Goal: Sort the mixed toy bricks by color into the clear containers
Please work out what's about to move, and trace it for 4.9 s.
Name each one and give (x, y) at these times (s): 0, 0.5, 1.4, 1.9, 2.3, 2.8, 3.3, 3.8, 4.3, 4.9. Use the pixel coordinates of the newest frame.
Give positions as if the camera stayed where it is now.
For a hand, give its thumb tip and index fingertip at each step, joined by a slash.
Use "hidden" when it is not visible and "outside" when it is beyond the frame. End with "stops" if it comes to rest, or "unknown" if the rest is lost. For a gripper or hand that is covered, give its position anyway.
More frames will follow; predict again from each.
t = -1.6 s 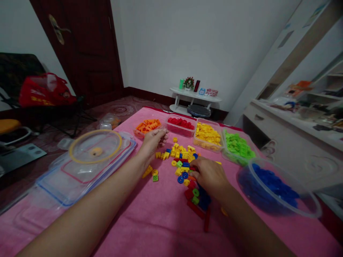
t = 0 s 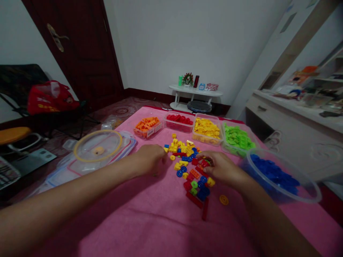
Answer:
green ring brick: (194, 184) (194, 184) (194, 184) (194, 184) (194, 184) (194, 184) (193, 184) (201, 178) hidden hidden
left hand: (157, 169)/(164, 165) (169, 168)/(169, 170) (181, 147)/(182, 147) (193, 156)/(194, 148) (195, 157)/(201, 151) (191, 146)/(190, 145) (190, 151)/(187, 157) (184, 174)/(190, 176) (182, 134)/(187, 142) (179, 140)/(183, 139)
right hand: (206, 169)/(196, 159) (207, 162)/(202, 156) (204, 159)/(200, 154) (200, 154)/(199, 148) (197, 153)/(198, 151) (201, 153)/(204, 154) (198, 185)/(200, 187) (206, 179)/(199, 177) (191, 171)/(190, 172) (198, 152)/(198, 151)

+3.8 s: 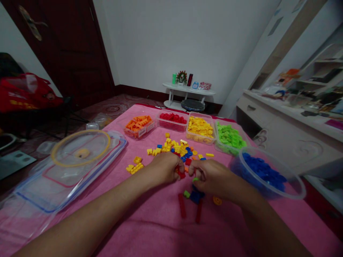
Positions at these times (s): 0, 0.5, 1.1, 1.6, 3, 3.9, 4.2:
handful of green bricks: hidden (182, 168) (185, 166) (188, 164) (210, 156) (198, 165) (197, 166)
left hand: (177, 176)/(183, 177) (175, 134)/(181, 142) (173, 140)/(177, 139) (173, 139)/(176, 140) (166, 159)/(170, 156) (169, 154)/(173, 154) (169, 156)/(173, 156)
right hand: (200, 180)/(193, 178) (184, 173)/(184, 174) (191, 153)/(192, 151) (182, 170)/(180, 168) (206, 141)/(202, 146) (190, 166)/(184, 160) (192, 168)/(186, 161)

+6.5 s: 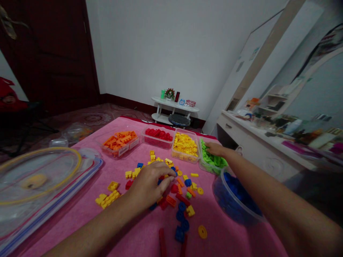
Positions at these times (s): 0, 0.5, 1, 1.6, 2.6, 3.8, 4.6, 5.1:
small green brick: (189, 195) (189, 195) (189, 195) (188, 178) (233, 166) hidden hidden hidden
handful of blue bricks: hidden hidden hidden hidden hidden (187, 184) (180, 174) (170, 178)
left hand: (172, 178)/(177, 181) (170, 177)/(176, 179) (163, 182)/(171, 183) (145, 162)/(148, 156) (159, 207)/(165, 175) (160, 177)/(161, 177) (155, 165)/(160, 164) (152, 211)/(154, 202)
right hand: (207, 151)/(202, 147) (213, 139)/(211, 135) (194, 191)/(186, 191) (190, 182)/(186, 178) (232, 169)/(228, 162) (190, 188)/(189, 183) (179, 164)/(175, 167) (171, 180)/(171, 180)

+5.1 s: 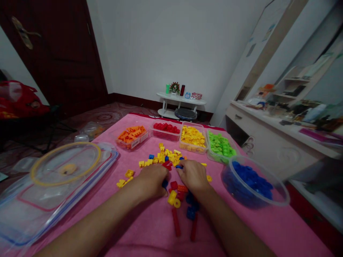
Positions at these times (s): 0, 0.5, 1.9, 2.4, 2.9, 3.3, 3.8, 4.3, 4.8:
handful of blue bricks: (180, 166) (191, 171) (248, 173) hidden hidden hidden hidden hidden hidden
orange brick: (182, 188) (182, 188) (182, 188) (182, 188) (182, 188) (185, 174) (189, 171) (187, 171) (182, 142)
left hand: (165, 194)/(166, 187) (171, 172)/(168, 174) (177, 160)/(181, 159) (178, 186)/(183, 184) (162, 183)/(167, 185) (160, 159)/(164, 159) (167, 167)/(171, 168) stops
right hand: (180, 168)/(181, 169) (193, 153)/(186, 160) (242, 173)/(235, 169) (211, 194)/(202, 197) (198, 194)/(191, 192) (187, 176)/(184, 174) (191, 175)/(188, 171) (189, 175)/(183, 173) (178, 147)/(179, 142)

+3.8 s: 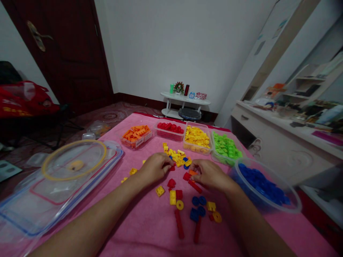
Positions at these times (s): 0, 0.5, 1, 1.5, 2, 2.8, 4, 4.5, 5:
orange brick: (192, 172) (191, 172) (186, 142) (139, 121) hidden hidden hidden hidden hidden
handful of blue bricks: hidden hidden hidden hidden hidden hidden (187, 163) (192, 162) (198, 161)
few small blue bricks: hidden hidden hidden hidden hidden hidden (167, 154) (154, 154) (158, 149)
left hand: (170, 166)/(174, 167) (170, 168)/(174, 170) (170, 169)/(174, 170) (170, 170)/(174, 170) (170, 169)/(174, 170) (156, 150)/(160, 149) (169, 156)/(170, 154) (155, 147)/(156, 148) (160, 149)/(161, 152)
right hand: (194, 176)/(192, 171) (193, 175)/(186, 174) (183, 147)/(184, 142) (141, 122)/(142, 117) (200, 166)/(199, 167) (194, 165)/(190, 164) (187, 166)/(187, 162) (194, 152)/(193, 151) (190, 162)/(192, 165)

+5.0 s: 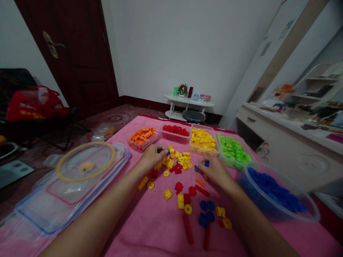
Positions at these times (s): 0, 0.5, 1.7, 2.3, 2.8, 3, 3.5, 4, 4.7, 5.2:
handful of blue bricks: (206, 164) (188, 173) hidden hidden hidden hidden hidden hidden hidden hidden
few small blue bricks: (165, 151) (184, 154) hidden hidden hidden hidden hidden hidden hidden hidden
cluster of blue round and square bricks: (207, 213) (207, 213) (209, 213) (200, 196) (197, 208) (197, 209) (213, 198) hidden hidden hidden
left hand: (167, 151)/(168, 154) (179, 145)/(187, 151) (206, 222)/(212, 214) (199, 193)/(202, 190) (194, 174)/(195, 169) (197, 176)/(198, 172) (213, 197)/(218, 190) (207, 182)/(217, 181) (200, 174)/(208, 176) (179, 178)/(187, 182)
right hand: (197, 165)/(200, 168) (192, 155)/(185, 160) (222, 209)/(216, 204) (209, 212)/(202, 206) (200, 217)/(195, 214) (200, 218)/(193, 216) (211, 189)/(204, 187) unknown

